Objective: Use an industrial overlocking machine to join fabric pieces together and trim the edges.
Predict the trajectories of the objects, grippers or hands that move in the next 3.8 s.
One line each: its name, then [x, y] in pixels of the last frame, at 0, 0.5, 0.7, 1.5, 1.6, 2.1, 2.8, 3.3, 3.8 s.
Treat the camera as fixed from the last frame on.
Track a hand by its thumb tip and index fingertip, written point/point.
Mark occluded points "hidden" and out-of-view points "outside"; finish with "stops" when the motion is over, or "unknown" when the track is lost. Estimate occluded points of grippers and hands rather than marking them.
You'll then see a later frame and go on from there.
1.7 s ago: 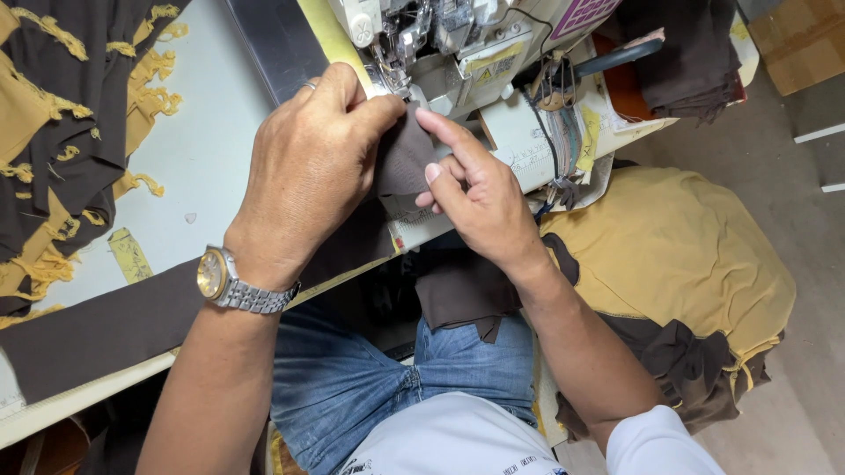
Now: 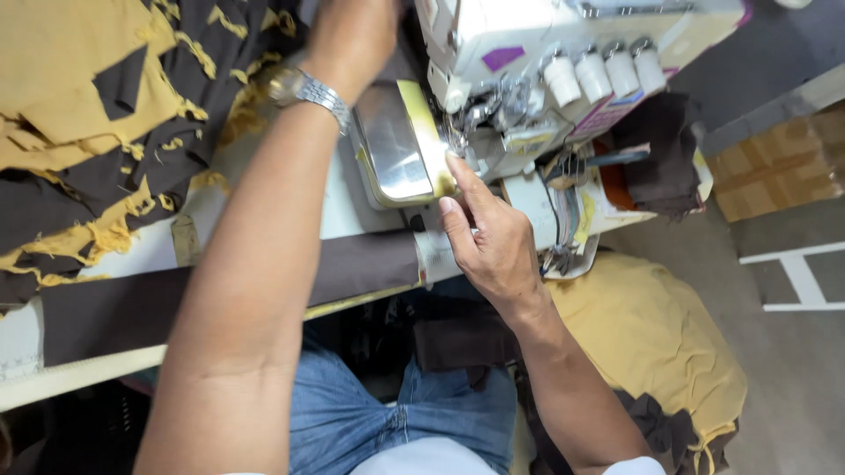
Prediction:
small folded dark brown fabric piece: [407, 46] [394, 58] [382, 65] [399, 414] [438, 389] [419, 349] stops
long dark brown fabric strip: [178, 303] [178, 303] [178, 303] [178, 303] [178, 303] [207, 314] [213, 309] [199, 314] [313, 296]
left hand: [379, 11]/[386, 17] [380, 31]/[388, 31] [371, 43]/[390, 43] [454, 356]/[459, 334] [444, 376]/[448, 345] [377, 289]/[374, 281] [370, 285]/[372, 284] [284, 309]/[254, 273] unknown
right hand: [446, 203]/[451, 156] [429, 194]/[443, 131] [426, 194]/[439, 133] [477, 341]/[472, 316] [491, 346]/[487, 340] [491, 326]/[500, 299] [395, 281]/[395, 284] [331, 271]/[341, 280] [435, 270]/[452, 286]

